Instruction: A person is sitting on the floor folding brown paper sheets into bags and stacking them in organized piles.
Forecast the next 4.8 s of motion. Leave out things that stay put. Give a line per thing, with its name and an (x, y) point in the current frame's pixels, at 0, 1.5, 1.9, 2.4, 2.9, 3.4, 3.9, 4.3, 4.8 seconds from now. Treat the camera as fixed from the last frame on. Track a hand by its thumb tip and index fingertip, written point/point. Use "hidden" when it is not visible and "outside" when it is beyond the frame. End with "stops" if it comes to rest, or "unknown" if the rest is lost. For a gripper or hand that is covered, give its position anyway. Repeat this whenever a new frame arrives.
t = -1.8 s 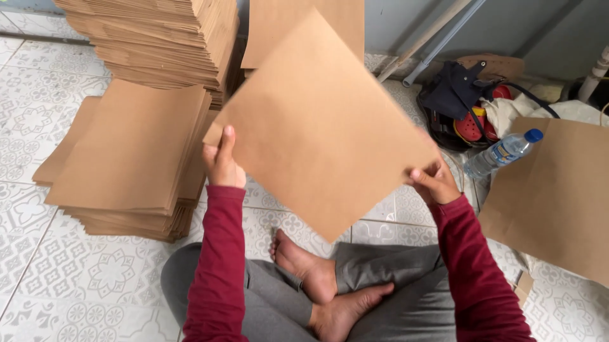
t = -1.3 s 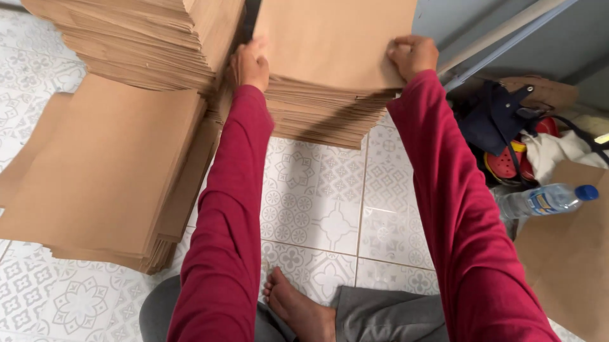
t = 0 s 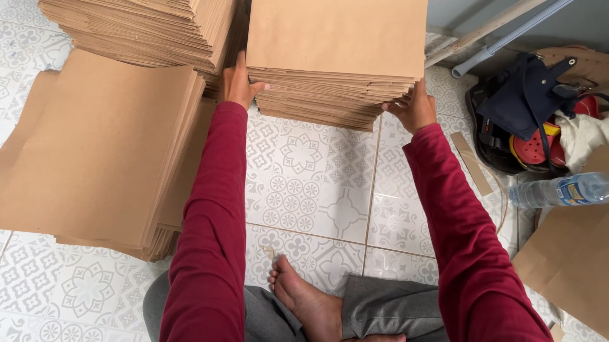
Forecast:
brown paper bag: (90, 147) (99, 198) (314, 162) (385, 216) (404, 226) (394, 218) (386, 208) (390, 212) (394, 207)
left hand: (263, 89)/(249, 57) (158, 257)/(74, 274) (395, 258)/(355, 246) (401, 292)/(388, 279) (397, 286)/(385, 286) (379, 289)/(387, 266) (379, 283)/(367, 274) (380, 287)/(370, 276) (382, 305)/(386, 282)
right hand: (385, 108)/(407, 73) (177, 212)/(138, 215) (389, 242)/(388, 239) (409, 283)/(416, 293) (443, 294)/(429, 284) (401, 314)/(416, 291) (400, 295)/(401, 288) (409, 299)/(416, 297) (416, 280)/(403, 276)

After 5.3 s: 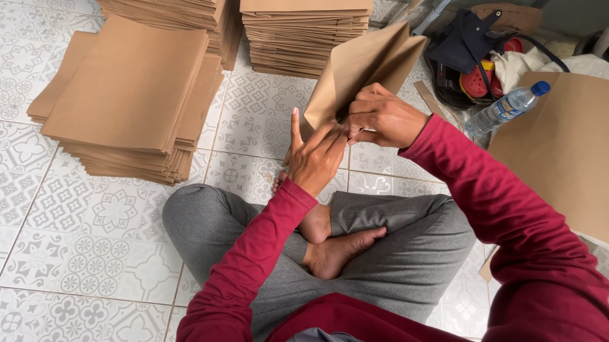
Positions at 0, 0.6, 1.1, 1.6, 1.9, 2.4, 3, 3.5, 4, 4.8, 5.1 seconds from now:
brown paper bag: (354, 85) (347, 91) (366, 119) (354, 111) (335, 87) (344, 88) (334, 91) (336, 86) (337, 89) (323, 88) (332, 86)
left hand: (345, 139)/(349, 131) (315, 115)/(313, 100) (326, 115)/(332, 111) (300, 90)/(311, 78) (365, 146)/(365, 99) (340, 136)/(332, 123) (329, 118)/(324, 105) (329, 135)/(329, 115) (331, 131)/(330, 125) (323, 135)/(328, 131) (320, 133)/(332, 129)
right hand: (347, 148)/(355, 135) (347, 150)/(349, 141) (326, 107)/(333, 103) (383, 67)/(379, 66) (379, 56)/(374, 48) (358, 123)/(338, 83) (370, 126)/(348, 106) (351, 142)/(347, 116) (349, 136)/(351, 131) (355, 137)/(355, 121) (355, 129)/(353, 121)

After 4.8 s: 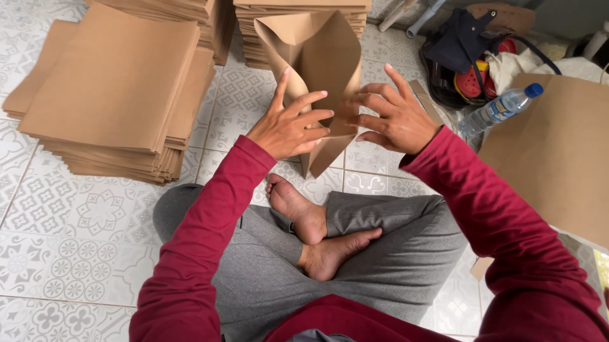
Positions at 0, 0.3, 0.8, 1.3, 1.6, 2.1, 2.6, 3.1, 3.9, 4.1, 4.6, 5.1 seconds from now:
brown paper bag: (319, 84) (328, 82) (325, 77) (318, 81) (329, 114) (333, 127) (325, 109) (316, 133) (316, 132) (316, 133) stops
left hand: (319, 132)/(324, 127) (316, 130)/(328, 126) (325, 129)/(326, 127) (296, 109)/(271, 76) (293, 110)/(296, 102) (304, 101)/(305, 97) (292, 133)/(299, 130) (272, 177)/(277, 160) (268, 169)/(276, 168) (269, 171)/(276, 169) (277, 164)/(271, 157) (286, 164)/(283, 147)
right hand: (351, 134)/(351, 117) (351, 126)/(350, 117) (327, 128)/(335, 123) (331, 127)/(335, 124) (327, 100)/(312, 74) (319, 85)/(313, 88) (314, 133)/(325, 138) (362, 176)/(366, 150) (353, 168)/(352, 165) (353, 172)/(351, 166) (350, 162)/(356, 152) (346, 165)/(344, 149)

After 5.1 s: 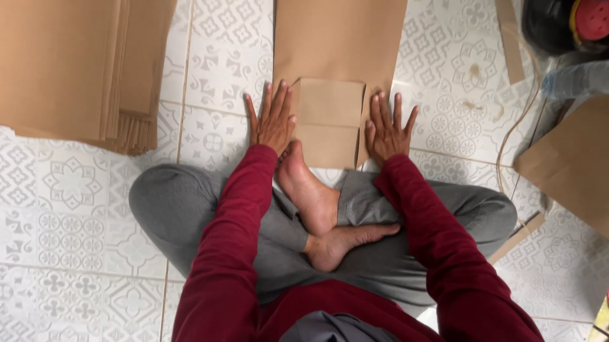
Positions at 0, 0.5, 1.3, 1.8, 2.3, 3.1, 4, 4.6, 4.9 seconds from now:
brown paper bag: (333, 76) (332, 74) (333, 72) (330, 77) (334, 89) (335, 73) (331, 56) (359, 93) (397, 190)
left hand: (292, 114)/(289, 89) (292, 115)/(288, 88) (278, 126)/(293, 108) (279, 136)/(295, 125) (277, 145)/(299, 126) (289, 122)/(286, 116) (287, 124)/(292, 103) (310, 126)/(319, 120) (330, 136)/(334, 134)
right hand: (371, 119)/(372, 96) (300, 117)/(297, 91) (368, 123)/(366, 119) (300, 130)/(301, 108) (357, 170)/(364, 130) (361, 134)/(365, 122) (292, 125)/(295, 98) (421, 111)/(409, 107) (501, 109)/(496, 106)

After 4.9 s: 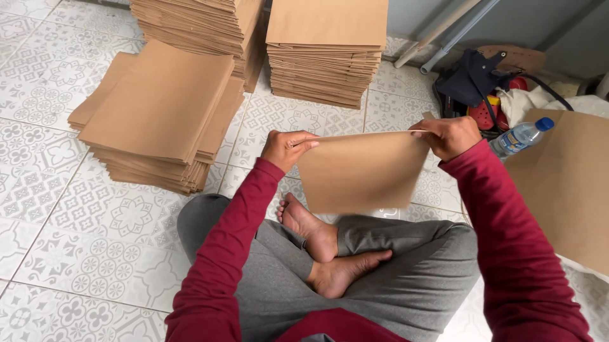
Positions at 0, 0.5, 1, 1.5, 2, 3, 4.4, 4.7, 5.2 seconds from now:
brown paper bag: (362, 171) (378, 111) outside outside outside (316, 18) stops
brown paper bag: (159, 102) (159, 102) (159, 102) (159, 102) (159, 102) (125, 122) (354, 102) (351, 98) (351, 98)
left hand: (316, 144)/(318, 142) (309, 128)/(307, 118) (291, 4)/outside (288, 36)/(274, 8) (277, 40)/(268, 4) (181, 163)/(142, 162) (333, 134)/(331, 133) (332, 124)/(338, 107) (336, 144)/(338, 126)
right hand: (416, 132)/(414, 133) (438, 92)/(455, 27) (420, 43)/(464, 1) (373, 21)/(370, 12) (366, 8)/outside (195, 134)/(175, 131) (373, 138)/(365, 137) (368, 131)/(352, 109) (351, 148)/(360, 139)

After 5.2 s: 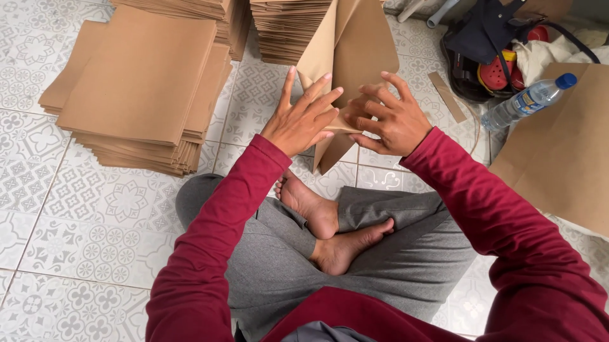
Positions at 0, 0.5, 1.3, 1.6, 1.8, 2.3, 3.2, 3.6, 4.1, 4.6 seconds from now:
brown paper bag: (347, 81) (356, 79) (351, 79) (350, 66) (350, 64) (355, 84) (357, 105) (348, 90) (343, 82) (350, 83)
left hand: (332, 129)/(334, 110) (332, 127)/(332, 126) (332, 132)/(334, 118) (345, 126)/(346, 117) (336, 123)/(341, 117) (310, 99)/(311, 94) (310, 98)/(316, 95) (317, 88)/(318, 42) (337, 124)/(333, 119) (324, 111)/(328, 86)
right hand: (347, 134)/(358, 124) (347, 129)/(348, 124) (359, 124)/(357, 110) (343, 125)/(351, 110) (345, 124)/(351, 116) (346, 125)/(342, 109) (344, 79)/(346, 79) (375, 48)/(373, 37) (354, 140)/(353, 106) (358, 117)/(343, 94)

